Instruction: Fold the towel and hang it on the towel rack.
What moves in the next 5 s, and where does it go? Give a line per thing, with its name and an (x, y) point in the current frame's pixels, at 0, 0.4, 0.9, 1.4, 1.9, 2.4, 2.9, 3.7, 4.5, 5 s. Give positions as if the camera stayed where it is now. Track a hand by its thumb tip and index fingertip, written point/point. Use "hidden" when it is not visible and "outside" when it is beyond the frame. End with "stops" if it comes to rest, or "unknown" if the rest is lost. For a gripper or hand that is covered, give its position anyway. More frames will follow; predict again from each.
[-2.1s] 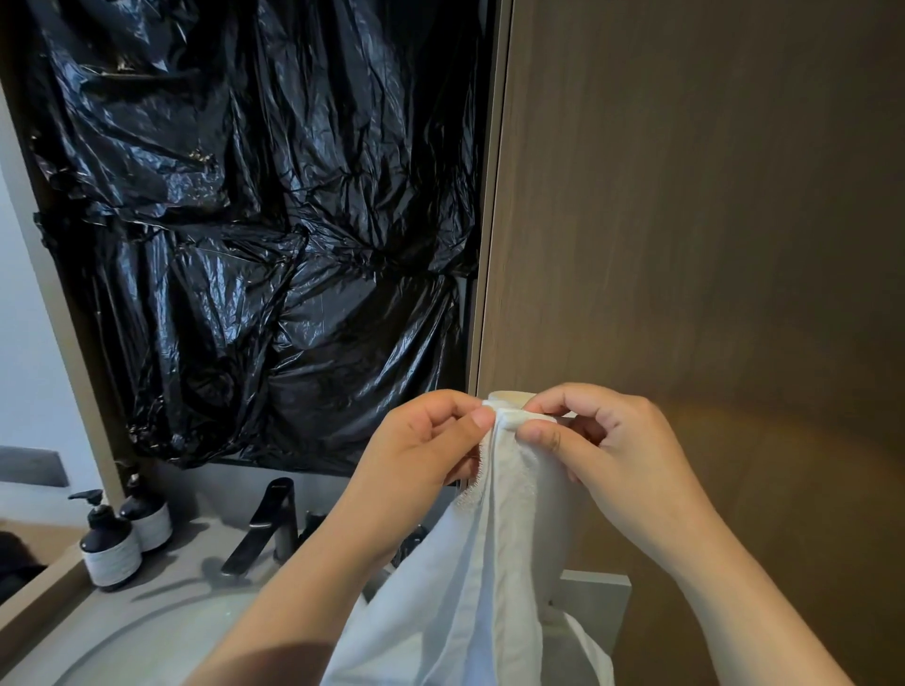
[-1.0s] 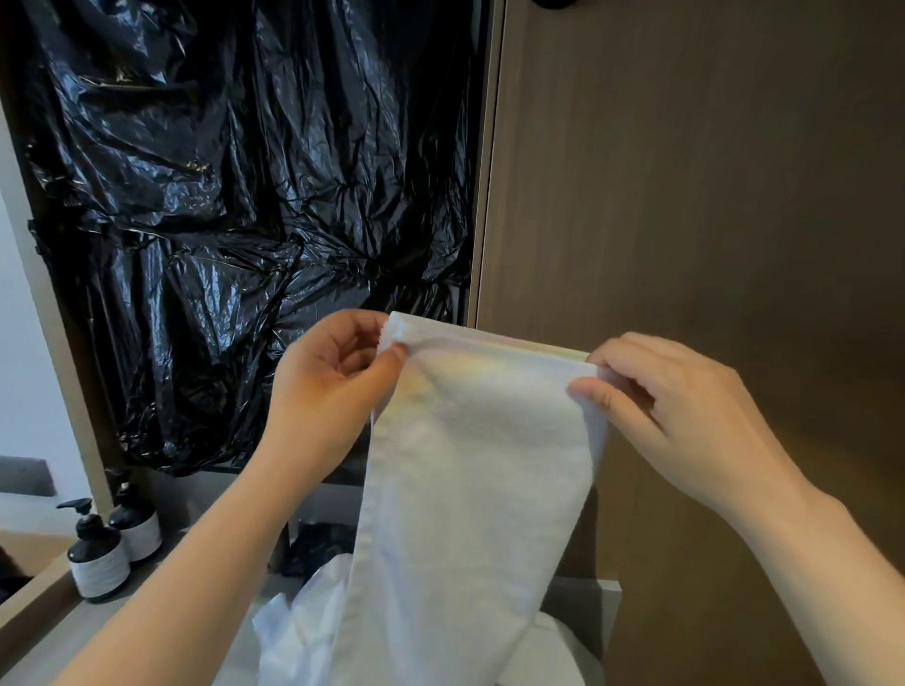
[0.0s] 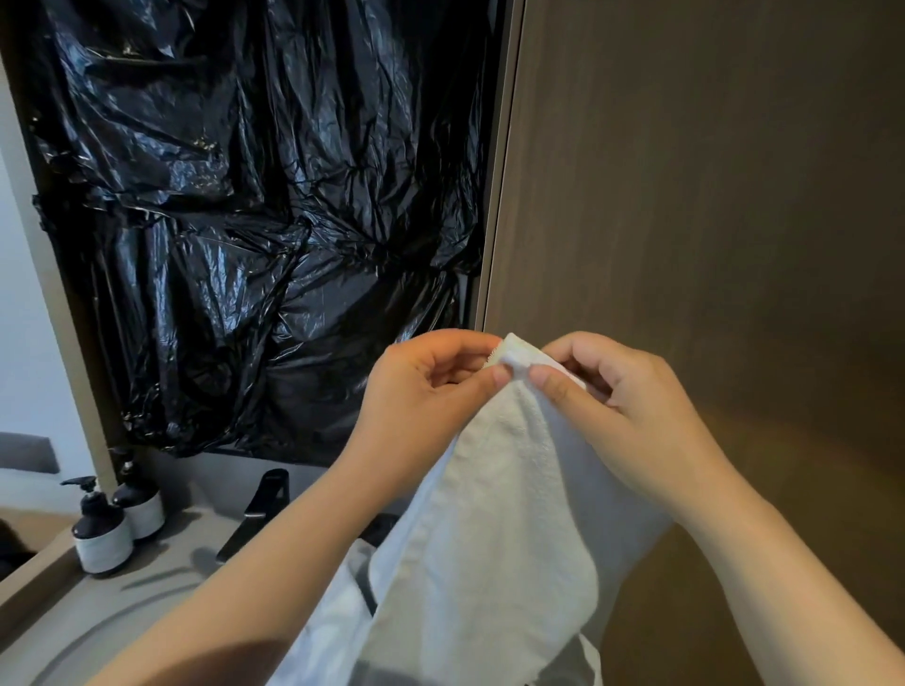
white terry hand towel: (488, 537) (511, 560) (506, 598) outside outside outside outside outside outside outside
left hand: (505, 371)/(511, 345) (487, 480)/(484, 458) (450, 545)/(455, 533) outside/(422, 669) (372, 673)/(363, 631) outside outside (286, 636)/(267, 668) outside outside
right hand: (528, 366)/(522, 381) (567, 363)/(557, 376) (623, 384)/(612, 412) (620, 680)/outside (537, 663)/(536, 648) (415, 685)/(424, 637) (339, 651)/(345, 658) (369, 595)/(368, 596) (347, 609)/(354, 615) (340, 639)/(356, 631)

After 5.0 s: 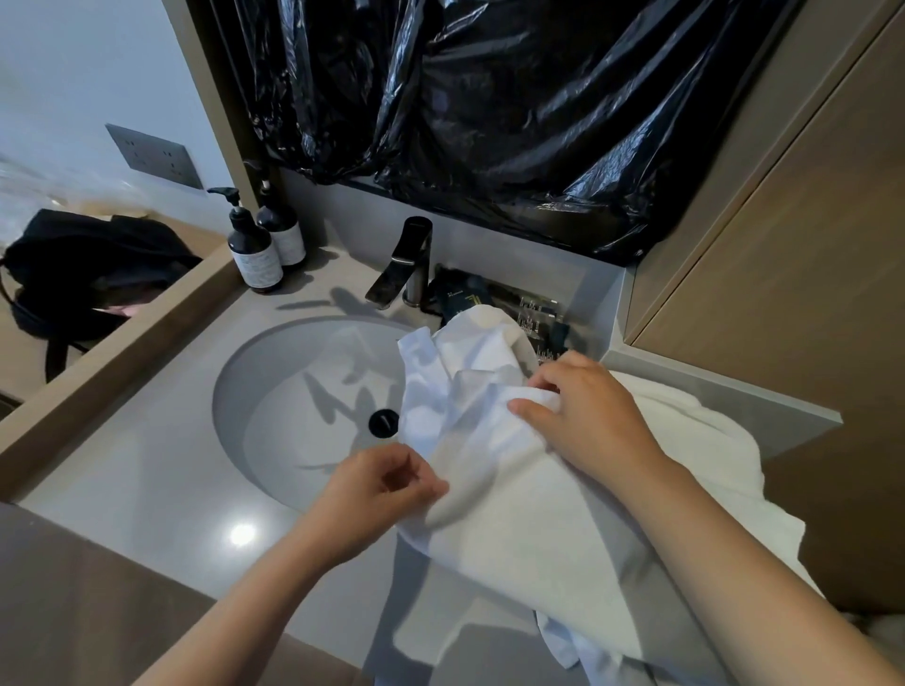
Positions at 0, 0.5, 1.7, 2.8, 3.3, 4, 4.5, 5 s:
white terry hand towel: (566, 530) (553, 522) (581, 523) (575, 513) (586, 512) (686, 511) (740, 520) (845, 574)
left hand: (445, 479)/(431, 486) (445, 462)/(422, 486) (469, 393)/(460, 418) (451, 389)/(448, 393) (464, 370)/(447, 398) (646, 310)/(604, 326) (792, 372)/(785, 378) outside/(846, 422)
right hand: (512, 400)/(526, 397) (497, 378)/(517, 385) (647, 439)/(626, 460) (596, 412)/(614, 435) (670, 455)/(665, 443) (768, 439)/(770, 438) outside outside

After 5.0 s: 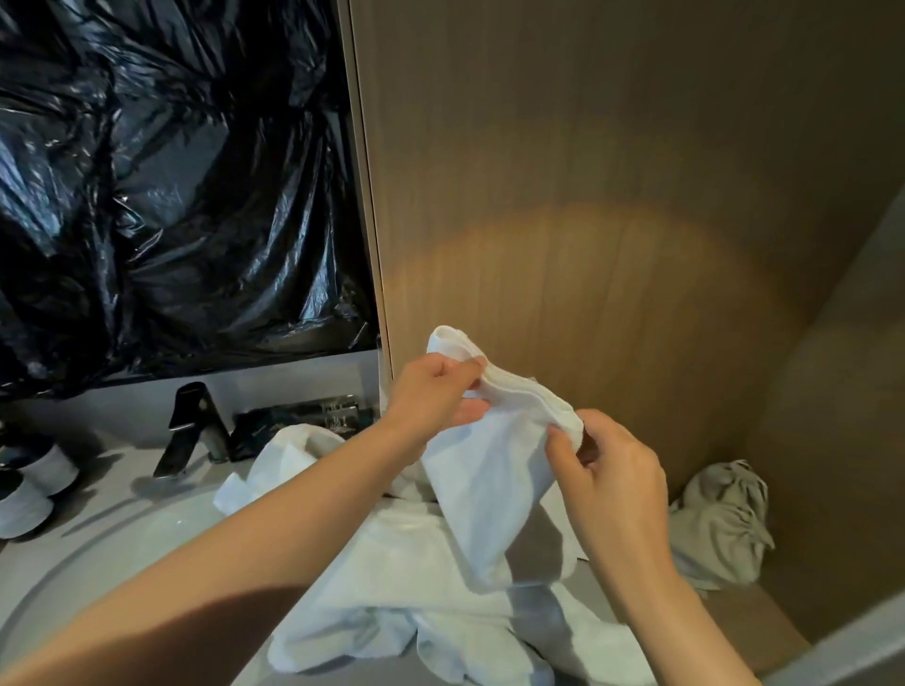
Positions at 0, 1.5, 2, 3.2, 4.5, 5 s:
white terry hand towel: (495, 467) outside outside outside outside outside
left hand: (482, 361)/(473, 386) outside unknown
right hand: (556, 429)/(557, 449) outside unknown

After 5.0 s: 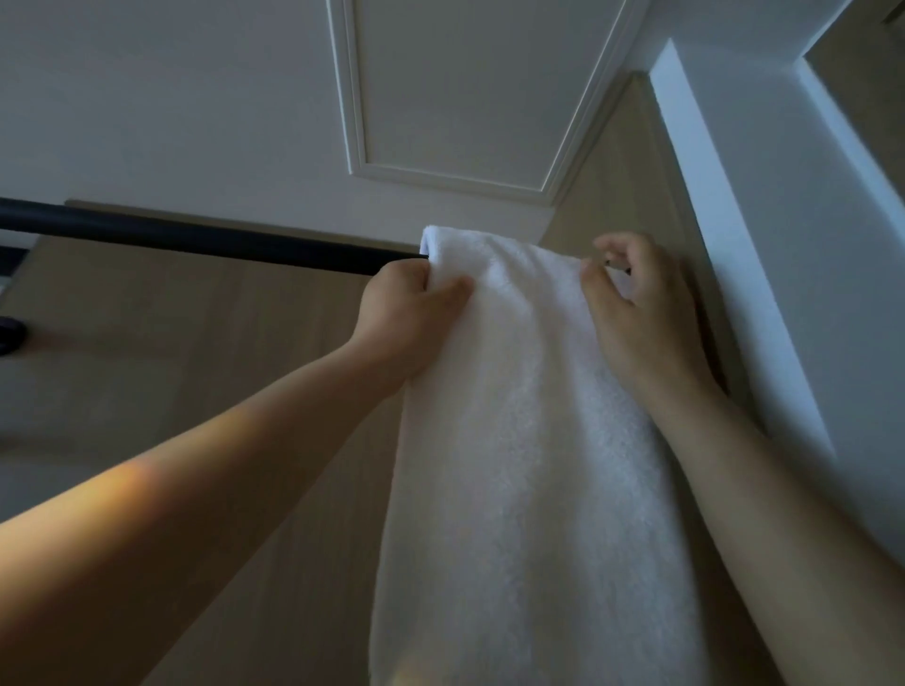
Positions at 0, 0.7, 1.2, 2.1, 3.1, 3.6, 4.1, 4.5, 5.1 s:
white terry hand towel: (530, 460) (509, 363) (505, 366) (500, 344) (500, 345) (503, 347) (527, 351) (525, 352) (534, 352)
left hand: (463, 276)/(451, 303) (444, 198)/(404, 175) (447, 213)/(402, 206) (439, 310)/(426, 324) (440, 381)/(444, 409) (429, 415)/(421, 417) (463, 395)/(443, 402) (463, 320)/(444, 337) (471, 327)/(450, 336)
right hand: (588, 262)/(596, 240) (585, 251)/(610, 220) (562, 259)/(576, 267) (563, 351)/(567, 366) (578, 390)/(552, 404) (593, 400)/(575, 418) (620, 414)/(657, 375) (543, 264)/(557, 229) (572, 284)/(597, 281)

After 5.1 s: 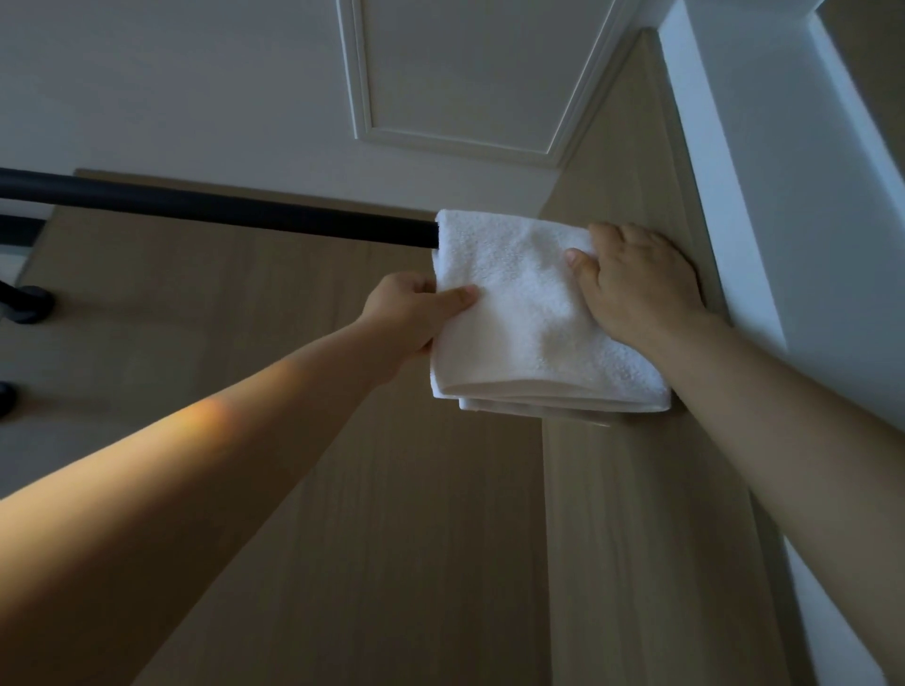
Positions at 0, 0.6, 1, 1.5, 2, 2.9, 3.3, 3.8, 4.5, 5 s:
white terry hand towel: (537, 314) (547, 340) (547, 340) hidden hidden hidden hidden hidden hidden hidden
left hand: (479, 291)/(459, 300) (427, 526)/(400, 473) outside unknown
right hand: (574, 250)/(598, 246) (537, 519)/(535, 454) outside unknown

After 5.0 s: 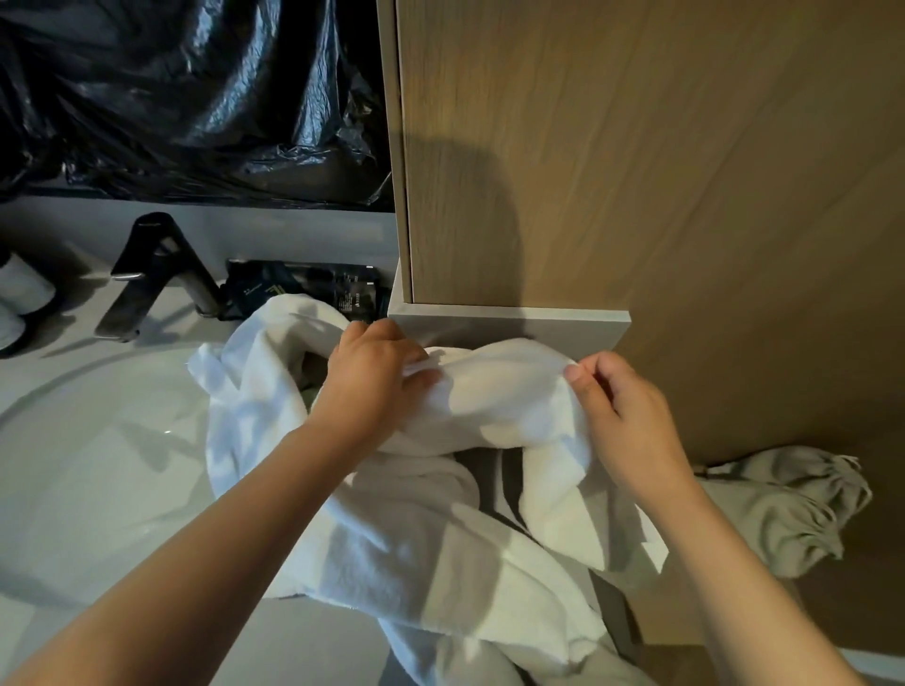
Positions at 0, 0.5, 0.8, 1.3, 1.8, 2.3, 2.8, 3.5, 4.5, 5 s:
white towel: (403, 537) (403, 537) (403, 537) (399, 490) (464, 431) (438, 426) (431, 452) (550, 380) (596, 370) (565, 347)
white towel: (516, 396) (490, 412) (490, 412) (490, 412) hidden hidden hidden hidden hidden hidden
left hand: (440, 365)/(430, 366) (412, 497)/(402, 465) (384, 524)/(375, 510) (399, 412)/(380, 416) (422, 374)/(416, 338) (412, 408)/(397, 361) (412, 363)/(377, 369) (416, 275)/(361, 299) (526, 103)/(472, 154) (381, 33)/(369, 57)
right hand: (571, 365)/(577, 396) (496, 453)/(496, 462) (441, 523)/(447, 489) (457, 472)/(454, 451) (572, 290)/(578, 264) (482, 427)/(481, 409) (486, 380)/(488, 377) (701, 175)/(674, 191) outside (751, 8)/(723, 9)

